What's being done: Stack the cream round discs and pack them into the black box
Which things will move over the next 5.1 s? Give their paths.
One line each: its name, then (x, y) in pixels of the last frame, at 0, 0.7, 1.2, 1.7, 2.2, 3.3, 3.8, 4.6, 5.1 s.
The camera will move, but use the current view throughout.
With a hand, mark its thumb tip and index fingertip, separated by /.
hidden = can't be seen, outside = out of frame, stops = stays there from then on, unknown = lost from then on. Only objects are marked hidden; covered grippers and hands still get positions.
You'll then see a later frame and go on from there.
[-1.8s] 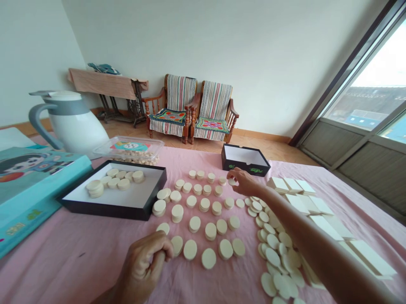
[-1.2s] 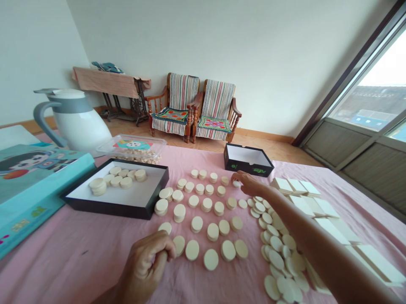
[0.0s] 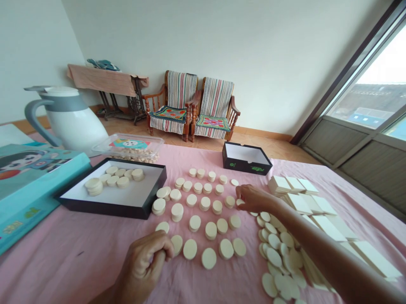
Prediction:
cream round disc: (240, 203) (236, 181) (234, 184) (233, 184) (233, 184) hidden hidden hidden hidden
cream round disc: hidden hidden hidden (256, 189) (245, 182) (234, 183) hidden hidden hidden
left hand: (162, 244)/(166, 264) (161, 243)/(167, 260) (162, 244)/(168, 262) (163, 244)/(168, 263) (161, 242)/(169, 256) (159, 244)/(168, 256) (159, 245)/(168, 258) (195, 249)/(211, 246) (229, 182)/(235, 180)
right hand: (240, 208)/(239, 201) (239, 186)/(230, 182) (234, 186)/(234, 181) (260, 192)/(253, 189) (247, 187)/(243, 182) (253, 194)/(253, 195) (240, 188)/(234, 183) (269, 217)/(262, 211) (279, 220)/(272, 217)

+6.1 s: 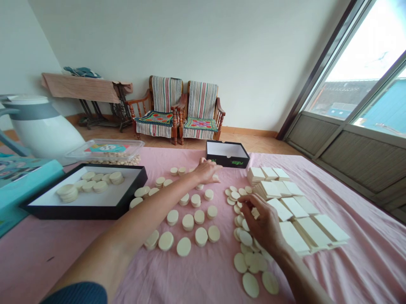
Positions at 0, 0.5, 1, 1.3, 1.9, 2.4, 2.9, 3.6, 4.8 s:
stack of cream discs: (212, 212) (212, 212) (212, 212) (212, 212) (212, 212) (212, 212) (212, 212) (232, 175) (226, 181)
stack of cream discs: (214, 234) (214, 234) (214, 234) (214, 234) (214, 234) (214, 234) (214, 234) (214, 234) (201, 240)
left hand: (221, 181)/(221, 172) (252, 211)/(249, 203) (217, 199)/(223, 195) (167, 216)/(175, 213) (144, 233)/(151, 228) (138, 234)/(147, 230) (142, 234)/(151, 231) stops
right hand: (245, 205)/(240, 205) (268, 217)/(264, 208) (224, 248)/(216, 231) (214, 246)/(210, 229) (224, 214)/(222, 209) (221, 182)/(223, 180) (215, 211)/(212, 205) (231, 180)/(229, 176) (205, 248)/(194, 240)

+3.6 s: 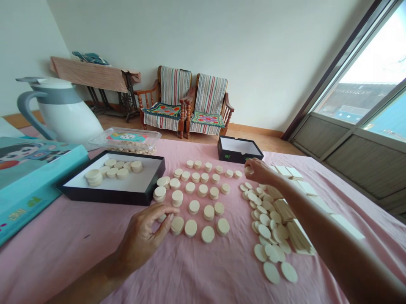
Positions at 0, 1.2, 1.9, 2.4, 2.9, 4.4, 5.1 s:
stack of cream discs: (223, 226) (222, 228) (235, 182) stops
stack of cream discs: (219, 208) (219, 208) (219, 208) (219, 208) (219, 207) (225, 202) (226, 201)
stack of cream discs: (207, 234) (207, 234) (207, 234) (207, 234) (207, 234) (240, 191) (238, 192)
right hand: (248, 175)/(245, 171) (228, 235)/(217, 227) (235, 186)/(231, 182) (227, 201)/(223, 197) (219, 214)/(217, 205) (241, 195)/(237, 190) (231, 208)/(215, 207)

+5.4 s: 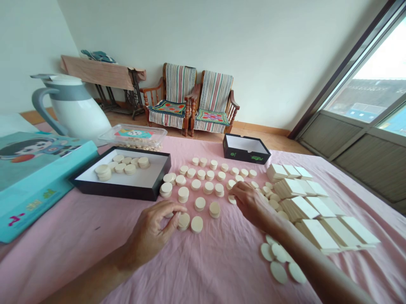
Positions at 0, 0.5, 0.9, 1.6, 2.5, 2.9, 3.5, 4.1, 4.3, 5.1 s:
stack of cream discs: (184, 221) (184, 221) (184, 221) (184, 221) (184, 221) (184, 221) (184, 221) (184, 221) (184, 222) (184, 177)
bunch of loose cream discs: (278, 246) (278, 246) (278, 246) (278, 246) (279, 245) (272, 250) (239, 239) stops
left hand: (180, 214)/(186, 213) (179, 214)/(186, 213) (179, 214)/(186, 213) (179, 215)/(186, 214) (297, 240)/(280, 209) (291, 251)/(280, 225) (261, 259)/(248, 219) (183, 231)/(193, 221) (183, 229)/(185, 231) (183, 183)/(183, 182)
right hand: (239, 196)/(232, 201) (237, 217)/(233, 212) (240, 204)/(235, 198) (251, 184)/(248, 179) (271, 254)/(284, 225) (266, 261)/(264, 232) (241, 253)/(233, 225) (251, 202)/(246, 195) (248, 207)/(244, 203) (246, 210)/(243, 209)

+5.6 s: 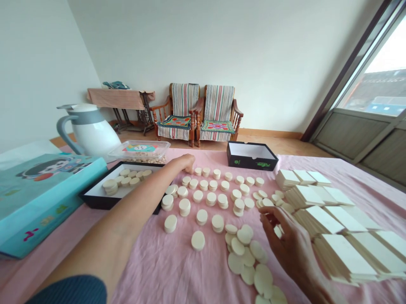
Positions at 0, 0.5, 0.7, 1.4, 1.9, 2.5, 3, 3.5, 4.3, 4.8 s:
stack of cream discs: (198, 241) (198, 241) (198, 241) (201, 242) (199, 171) (213, 162) stops
bunch of loose cream discs: (247, 258) (247, 258) (247, 258) (247, 258) (247, 258) (247, 258) (247, 258) (249, 266) (228, 269) (228, 274)
bunch of loose cream discs: (270, 200) (270, 200) (270, 200) (270, 200) (270, 200) (270, 200) (270, 200) (270, 200) (270, 200) (275, 213)
left hand: (195, 170)/(194, 166) (193, 168)/(196, 162) (203, 214)/(207, 214) (196, 251)/(201, 249) (198, 176)/(199, 172) (222, 162)/(220, 159) (229, 174)/(233, 174) (244, 292)/(243, 253) outside/(236, 245) outside/(243, 269)
right hand: (265, 217)/(262, 214) (269, 215)/(265, 212) (268, 216)/(265, 214) (266, 218)/(263, 219) (264, 219)/(261, 222) (265, 219)/(261, 219) (250, 232)/(245, 226) (255, 283)/(242, 245) (250, 286)/(227, 256) (258, 192)/(264, 188)

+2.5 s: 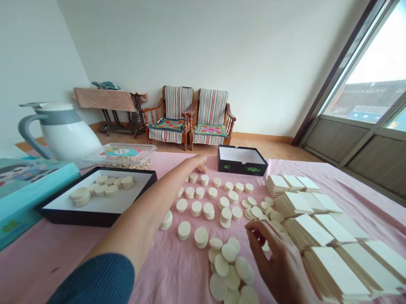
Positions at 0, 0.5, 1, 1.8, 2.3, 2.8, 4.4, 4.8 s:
bunch of loose cream discs: (230, 272) (230, 272) (236, 290) (211, 294) (210, 302) (186, 271) (171, 280) (171, 280)
bunch of loose cream discs: (261, 211) (261, 211) (261, 211) (261, 211) (265, 224) (266, 238) hidden (300, 275)
left hand: (211, 168)/(209, 164) (215, 183)/(220, 182) outside/(226, 279) outside/(219, 268) outside/(225, 300) outside outside outside
right hand: (252, 235)/(248, 235) (235, 250)/(231, 242) outside/(225, 268) outside/(206, 285) (247, 201)/(254, 196) (253, 220)/(252, 214) unknown

